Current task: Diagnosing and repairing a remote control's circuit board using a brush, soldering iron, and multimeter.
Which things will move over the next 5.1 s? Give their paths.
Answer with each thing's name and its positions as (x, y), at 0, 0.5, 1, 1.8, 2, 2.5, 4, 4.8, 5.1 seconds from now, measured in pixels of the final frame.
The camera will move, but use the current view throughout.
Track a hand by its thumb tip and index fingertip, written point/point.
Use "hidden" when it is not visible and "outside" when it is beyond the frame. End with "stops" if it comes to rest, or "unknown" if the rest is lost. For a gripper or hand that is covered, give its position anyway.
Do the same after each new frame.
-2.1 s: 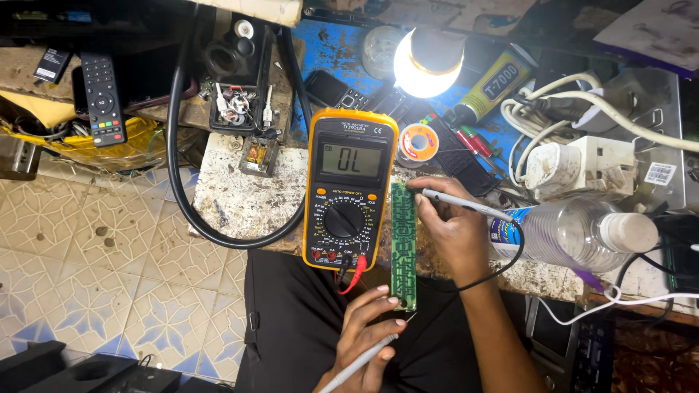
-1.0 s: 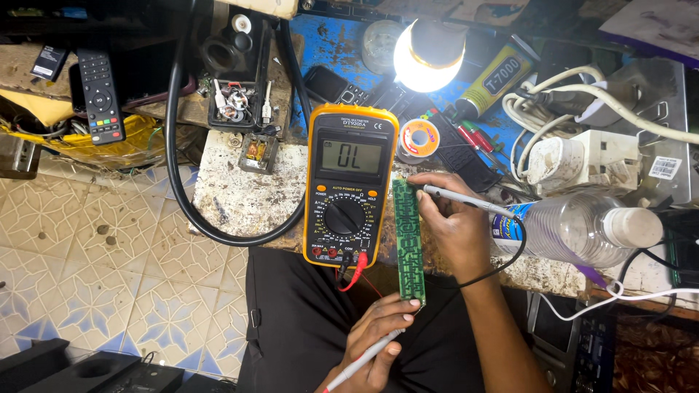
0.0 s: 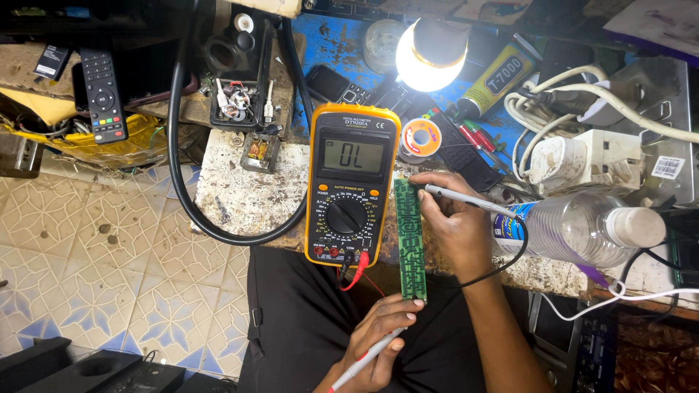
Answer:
grey multimeter probe with red lead: (369, 355) (369, 356) (369, 355) (368, 354) (368, 354) (366, 350) (365, 346) (358, 353) (340, 350)
left hand: (397, 345)/(414, 319) (398, 344)/(413, 319) (398, 342)/(412, 319) (397, 342)/(413, 318) (397, 342)/(413, 318) (396, 340)/(412, 318) (395, 334)/(411, 313) (388, 339)/(405, 316) (363, 336)/(378, 306)

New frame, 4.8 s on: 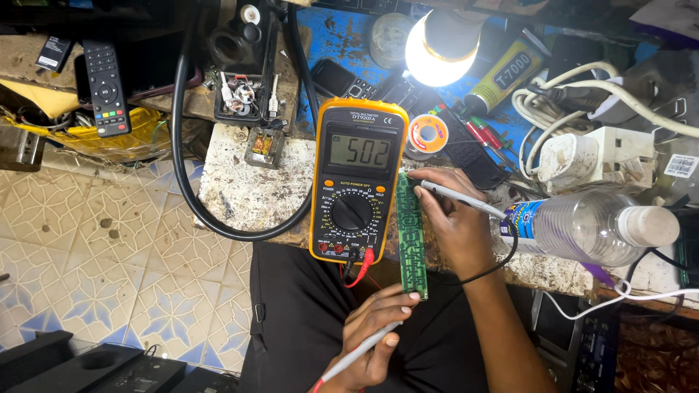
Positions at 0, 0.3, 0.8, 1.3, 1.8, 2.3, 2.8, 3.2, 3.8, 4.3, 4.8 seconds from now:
grey multimeter probe with red lead: (362, 349) (344, 346) (344, 337) stops
left hand: (392, 336)/(409, 313) (367, 333)/(382, 303) (382, 318)/(374, 309) (386, 321)/(384, 309) stops

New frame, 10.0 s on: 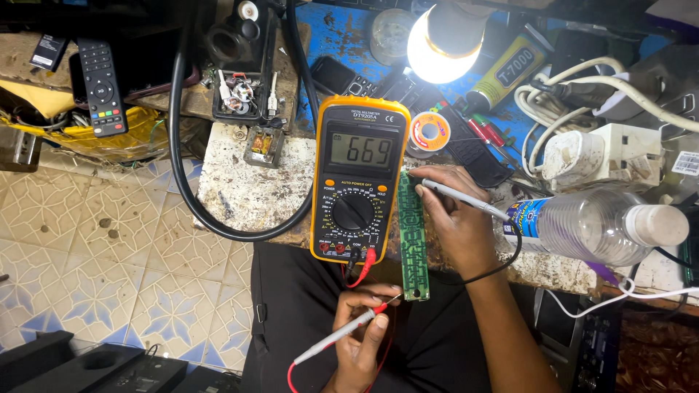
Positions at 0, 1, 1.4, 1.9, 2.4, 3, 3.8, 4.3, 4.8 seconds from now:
grey multimeter probe with red lead: (343, 331) (366, 323) (375, 314) (376, 313) (369, 313) (360, 328) (357, 334) (357, 343) (359, 346)
left hand: (382, 318)/(380, 306) (403, 288)/(398, 272) (405, 280)/(394, 255) (400, 288)/(404, 261) (393, 287)/(394, 267) (386, 296)/(394, 283) (387, 305)/(397, 294) (387, 315)/(397, 307) (388, 319)/(398, 312)

